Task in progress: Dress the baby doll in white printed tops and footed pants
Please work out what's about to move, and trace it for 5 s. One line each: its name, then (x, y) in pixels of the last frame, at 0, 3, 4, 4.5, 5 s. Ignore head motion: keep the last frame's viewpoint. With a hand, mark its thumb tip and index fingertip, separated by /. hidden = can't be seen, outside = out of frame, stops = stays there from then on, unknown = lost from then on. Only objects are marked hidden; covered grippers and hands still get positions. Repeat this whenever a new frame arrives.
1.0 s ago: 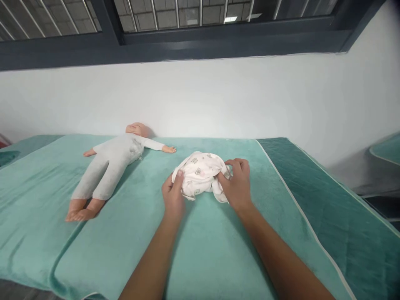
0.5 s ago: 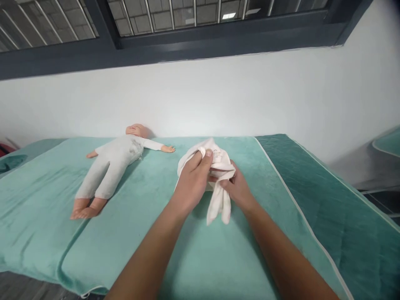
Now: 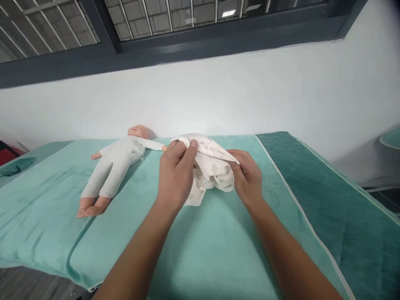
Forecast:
white printed baby top: (203, 163) (238, 181) (201, 187) (195, 191) (193, 199)
white printed footed pants: (219, 173) hidden (342, 255) stops
left hand: (195, 144)/(185, 164) (221, 167)/(220, 157) (157, 161)/(159, 159) (157, 165)/(157, 167) (160, 162)/(163, 176)

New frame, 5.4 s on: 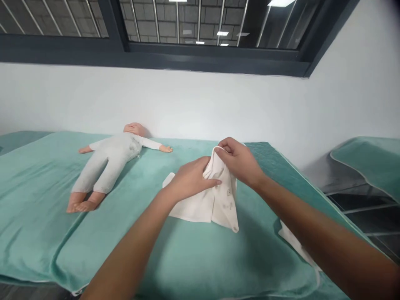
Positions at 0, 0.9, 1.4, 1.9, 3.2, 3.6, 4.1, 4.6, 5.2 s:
white printed baby top: (211, 196) (221, 188) (212, 191) (202, 193) (202, 177) stops
left hand: (216, 177)/(215, 167) (174, 178)/(160, 183) (150, 174)/(140, 180) (181, 176)/(182, 171) (190, 159)/(183, 152) (188, 159)/(182, 153) (189, 161)/(183, 156) (189, 162)/(183, 157) (191, 164)/(186, 158)
right hand: (218, 149)/(218, 154) (278, 158)/(268, 153) (274, 162)/(263, 162) (221, 178)/(216, 169) (210, 160)/(216, 154) (209, 160)/(215, 155) (204, 164)/(208, 158) (201, 165)/(205, 159) (198, 167)/(202, 159)

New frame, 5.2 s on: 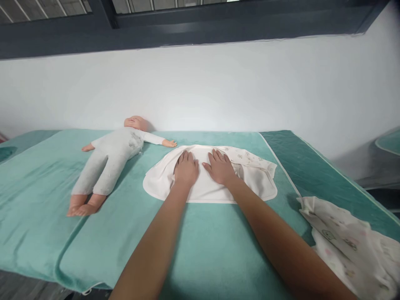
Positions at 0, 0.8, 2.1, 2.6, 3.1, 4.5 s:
white printed baby top: (208, 175) (207, 172) (211, 175) (211, 175) (211, 175) (218, 174)
left hand: (196, 160)/(191, 153) (198, 176)/(193, 166) (197, 183)/(194, 196) (197, 183)/(196, 195) (196, 182)/(196, 194) (189, 187)/(193, 184)
right hand: (205, 163)/(209, 154) (211, 187)/(212, 172) (274, 163)/(276, 157) (246, 170)/(245, 160) (247, 153)/(245, 145) (185, 172)/(190, 157)

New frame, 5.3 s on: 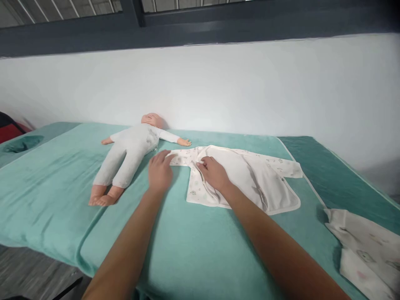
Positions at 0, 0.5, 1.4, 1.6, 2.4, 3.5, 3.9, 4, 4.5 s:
white printed baby top: (236, 176) (236, 178) (236, 177) (236, 178) (232, 177) (232, 177) (233, 177) (232, 177) (227, 178)
left hand: (167, 166)/(176, 157) (211, 200)/(204, 194) (210, 202)/(208, 194) (206, 199)/(206, 197) unknown
right hand: (198, 164)/(200, 163) (201, 160)/(202, 161) (216, 154)/(218, 156) (215, 155)/(216, 154) (198, 157)/(195, 150) (198, 159)/(198, 152) (203, 158)/(202, 148) (201, 158)/(203, 148) (217, 162)/(222, 153)

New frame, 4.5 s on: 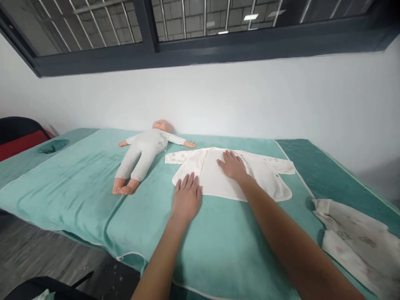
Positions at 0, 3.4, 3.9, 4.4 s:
white printed baby top: (228, 175) (211, 176) (204, 177) (205, 178)
baby doll: (149, 145) (236, 170) stops
left hand: (200, 188)/(199, 177) (201, 159)/(201, 156) (189, 154)/(187, 154) (192, 154)/(192, 157)
right hand: (219, 160)/(224, 153) (195, 150)/(199, 145) (193, 152)/(202, 152) (197, 157)/(204, 156)

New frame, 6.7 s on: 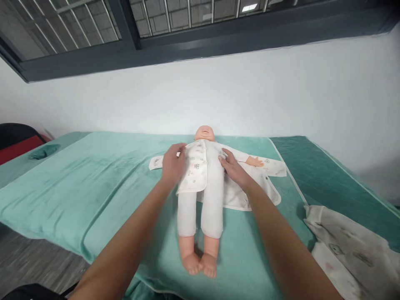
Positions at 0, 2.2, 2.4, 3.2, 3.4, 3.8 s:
white printed baby top: (216, 173) hidden (233, 169) (212, 160) (206, 163) (203, 167)
left hand: (185, 155)/(188, 148) (230, 151)/(234, 150) (225, 151)/(231, 148) unknown

